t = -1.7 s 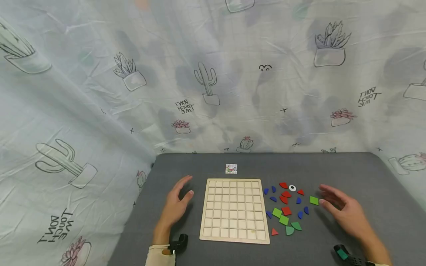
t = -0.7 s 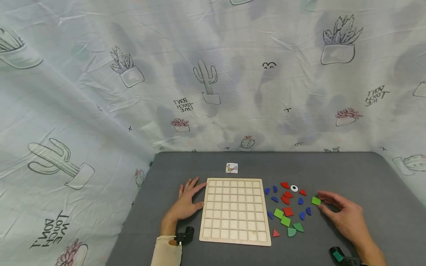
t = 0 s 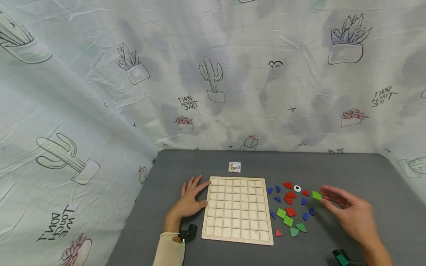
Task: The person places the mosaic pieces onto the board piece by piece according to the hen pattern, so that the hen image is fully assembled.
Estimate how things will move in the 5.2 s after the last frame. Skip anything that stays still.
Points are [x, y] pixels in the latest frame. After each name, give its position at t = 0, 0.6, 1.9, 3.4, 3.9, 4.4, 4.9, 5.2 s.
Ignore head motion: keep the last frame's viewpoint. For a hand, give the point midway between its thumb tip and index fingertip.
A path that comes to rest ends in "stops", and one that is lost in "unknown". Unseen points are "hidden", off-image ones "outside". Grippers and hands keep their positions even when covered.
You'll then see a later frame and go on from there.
light green square tile: [317, 196] [270, 191] [221, 204] stops
right hand: [321, 195] [271, 192] [219, 204] [268, 220] [293, 224] [291, 222] [286, 220] [289, 217]

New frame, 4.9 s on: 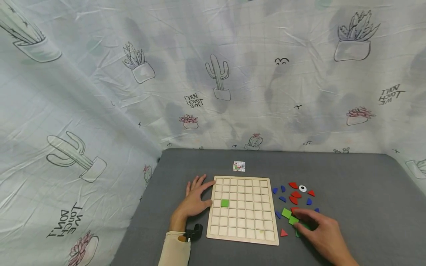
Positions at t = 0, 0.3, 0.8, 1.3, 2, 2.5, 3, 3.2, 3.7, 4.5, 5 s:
light green square tile: [294, 220] [294, 218] [295, 217] [298, 217] [286, 215] [264, 215] [244, 210] [239, 210] [227, 211] stops
right hand: [292, 220] [294, 217] [294, 218] [297, 218] [286, 215] [265, 215] [244, 211] [238, 210] [226, 211] [221, 213] [221, 213]

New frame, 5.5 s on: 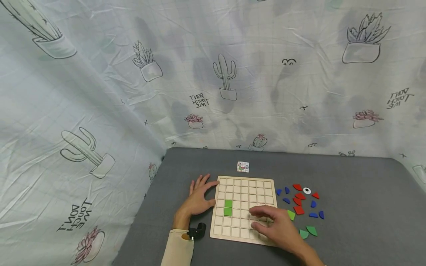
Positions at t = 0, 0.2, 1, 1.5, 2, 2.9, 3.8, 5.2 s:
green quarter-circle tile: [311, 231] [311, 231] [311, 231] [311, 231] [313, 230] [288, 221] [235, 220] [228, 220]
right hand: [248, 221] [267, 228] [311, 232] [312, 230] [313, 232] [288, 221] [234, 221] [227, 222]

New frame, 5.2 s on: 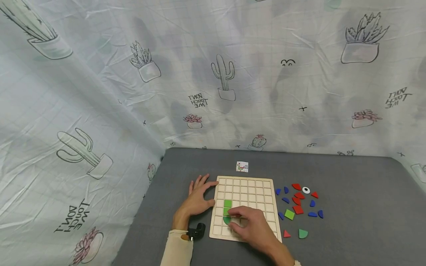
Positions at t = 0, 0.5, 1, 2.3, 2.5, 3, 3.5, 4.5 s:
red triangle tile: [315, 195] [315, 195] [315, 195] [315, 195] [315, 195] [316, 195] [291, 189] [226, 194]
right hand: [227, 222] [277, 219] [319, 216] [315, 194] [314, 195] [316, 193] [290, 189] [223, 192]

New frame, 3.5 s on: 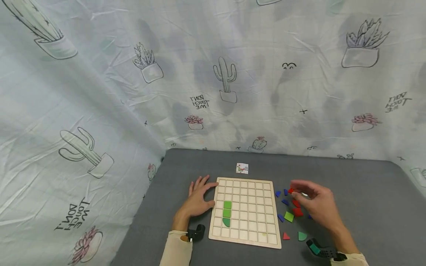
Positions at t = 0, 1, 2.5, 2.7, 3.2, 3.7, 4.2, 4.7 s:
red triangle tile: [292, 191] [226, 195] [222, 197] stops
right hand: [291, 191] [223, 193] [221, 196] [220, 197] [229, 199] [274, 204] [313, 202] [314, 199]

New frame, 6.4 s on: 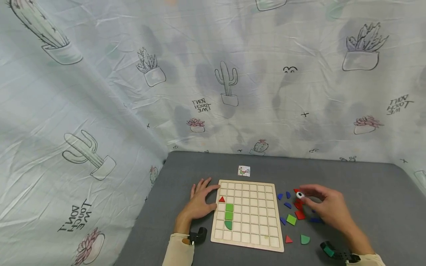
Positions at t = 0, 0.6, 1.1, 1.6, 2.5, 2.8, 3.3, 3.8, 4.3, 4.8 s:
round white eye tile with black dot: [300, 195] [258, 194] [236, 197] [229, 199] stops
right hand: [300, 195] [257, 195] [233, 197] [226, 199] [229, 199] [245, 208] [292, 220] [314, 223] [314, 216] [301, 201]

